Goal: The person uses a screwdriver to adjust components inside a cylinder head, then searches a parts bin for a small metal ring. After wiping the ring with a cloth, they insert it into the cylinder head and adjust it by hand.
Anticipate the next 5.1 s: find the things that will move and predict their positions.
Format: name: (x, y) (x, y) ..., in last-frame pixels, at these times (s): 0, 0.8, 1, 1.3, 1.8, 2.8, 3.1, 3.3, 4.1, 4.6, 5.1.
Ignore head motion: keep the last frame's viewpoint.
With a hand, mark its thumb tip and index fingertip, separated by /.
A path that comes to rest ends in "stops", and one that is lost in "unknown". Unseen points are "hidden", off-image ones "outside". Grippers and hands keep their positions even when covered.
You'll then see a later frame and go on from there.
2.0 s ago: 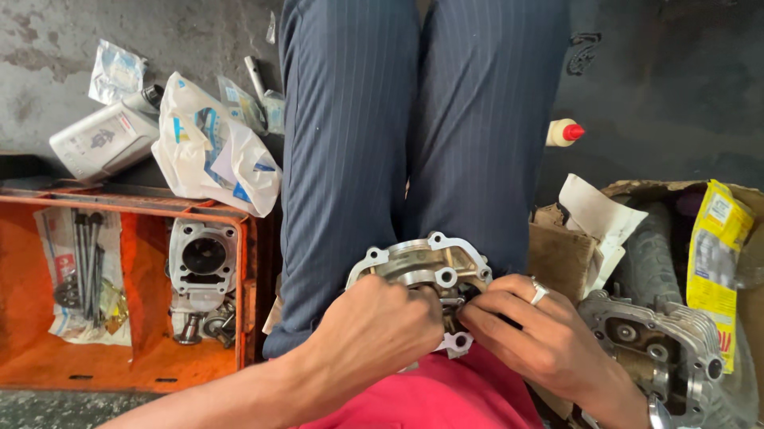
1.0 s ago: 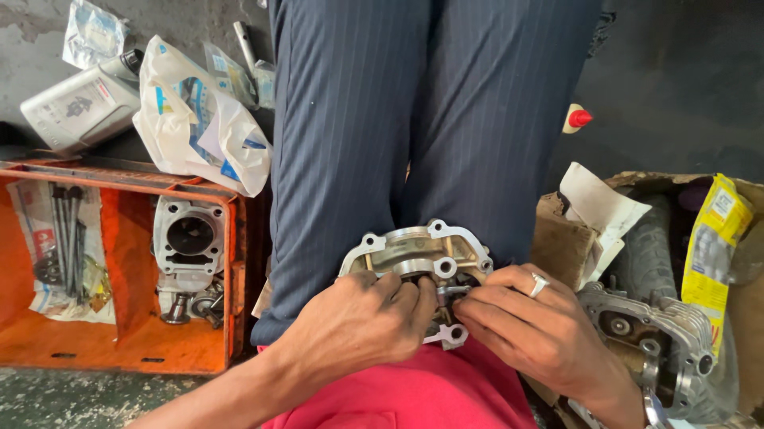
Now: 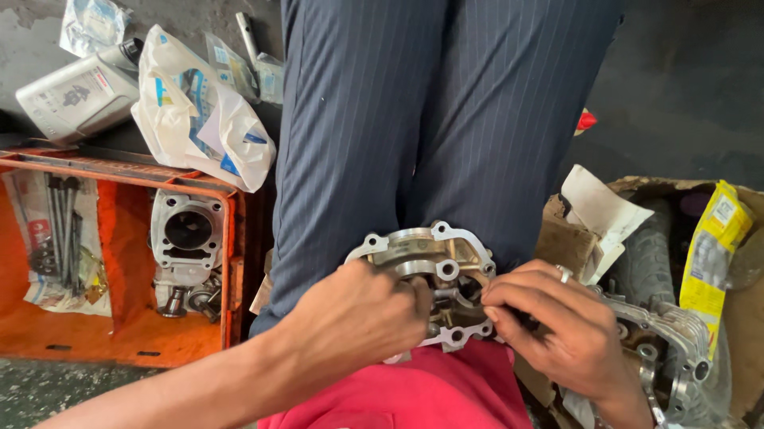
left hand: (397, 315)/(405, 285) (413, 308)/(408, 295) (410, 310)/(408, 292) (413, 308)/(404, 299) (407, 307)/(404, 293) (412, 305)/(401, 296) (412, 307)/(401, 297) (411, 305)/(397, 302) (412, 312)/(407, 296) stops
right hand: (482, 304)/(489, 292) (473, 321)/(478, 306) (467, 325)/(469, 307) (462, 322)/(468, 310) (460, 323)/(470, 313) (464, 326)/(465, 314) (460, 324)/(466, 316) (460, 331)/(459, 317) (487, 317)/(466, 305) (483, 320)/(460, 298) (482, 313)/(461, 293)

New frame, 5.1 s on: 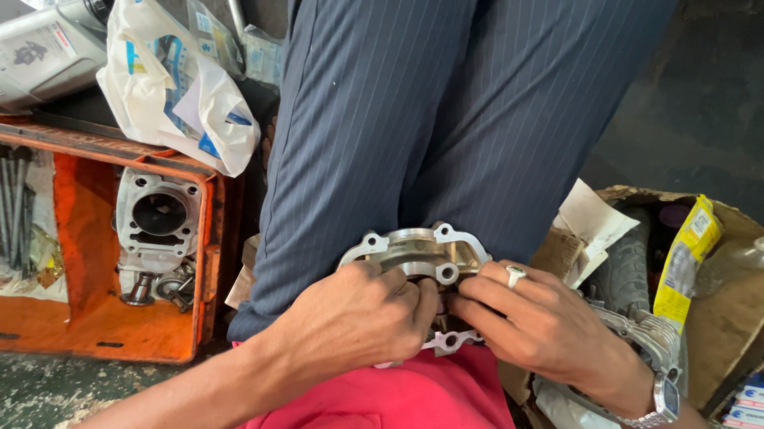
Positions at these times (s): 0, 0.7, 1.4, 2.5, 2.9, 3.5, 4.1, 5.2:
left hand: (408, 313)/(402, 296) (404, 316)/(417, 280) (410, 317)/(414, 288) (406, 316)/(409, 286) (403, 313)/(410, 284) (409, 312)/(403, 298) (408, 314)/(409, 286) (400, 318)/(410, 283)
right hand: (478, 318)/(459, 298) (459, 368)/(449, 310) (457, 357)/(452, 307) (464, 313)/(462, 292) (461, 313)/(463, 292) (462, 308)/(469, 296) (467, 321)/(464, 289) (448, 366)/(477, 309)

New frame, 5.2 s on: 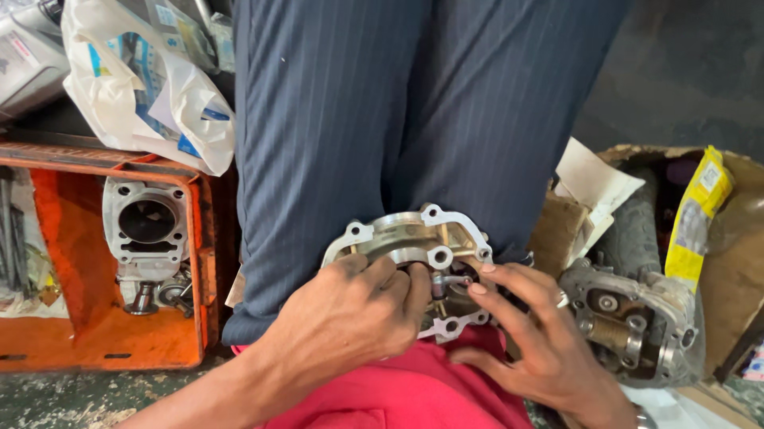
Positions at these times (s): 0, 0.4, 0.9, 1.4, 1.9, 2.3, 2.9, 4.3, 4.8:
right hand: (452, 349)/(475, 288) (451, 338)/(463, 277) (437, 350)/(463, 286) (432, 345)/(456, 293) (452, 305)/(453, 287) (446, 318)/(450, 290) (453, 331)/(452, 290) (434, 356)/(454, 286) (460, 332)/(460, 296)

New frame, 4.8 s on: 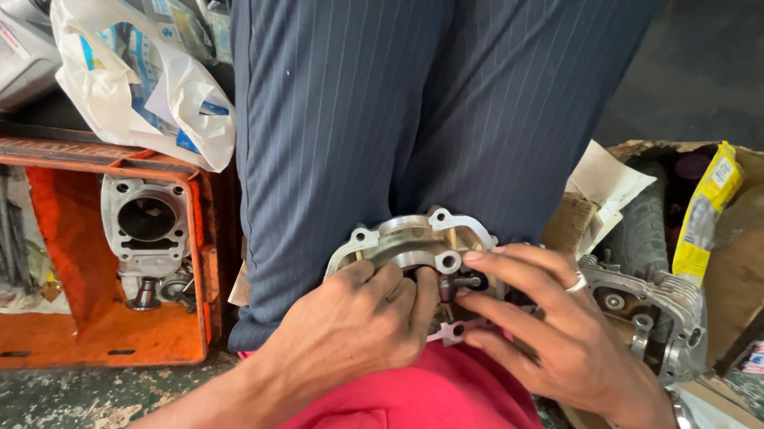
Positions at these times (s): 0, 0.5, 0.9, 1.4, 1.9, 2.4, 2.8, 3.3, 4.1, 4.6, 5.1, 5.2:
silver cylinder head: (414, 281) (413, 297) (408, 325) (419, 330) (418, 326) (420, 324) (420, 322) (420, 318) (421, 321) (420, 325) (410, 418) (410, 418)
steel rocker arm: (452, 284) (449, 294) (450, 311) (459, 317) (464, 311) (456, 310) (455, 309) (451, 304) (453, 304) (452, 302) (446, 334) hidden
left hand: (403, 314)/(412, 269) (395, 318)/(409, 276) (401, 332)/(410, 295) (413, 335)/(414, 305) (410, 324)/(412, 304) (408, 333)/(419, 299) (408, 332)/(420, 298) (403, 329)/(410, 298) (405, 332)/(413, 299) (419, 336)/(421, 293) (308, 260)/(427, 240) (305, 264)/(432, 238)
right hand: (468, 340)/(470, 304) (434, 356)/(456, 315) (439, 364)/(459, 322) (471, 338)/(480, 325) (473, 326)/(484, 331) (468, 348)/(481, 322) (450, 352)/(478, 329) (452, 344)/(471, 317) (456, 346)/(472, 315) (448, 351)/(472, 324) (440, 353)/(457, 348) (412, 353)/(426, 340)

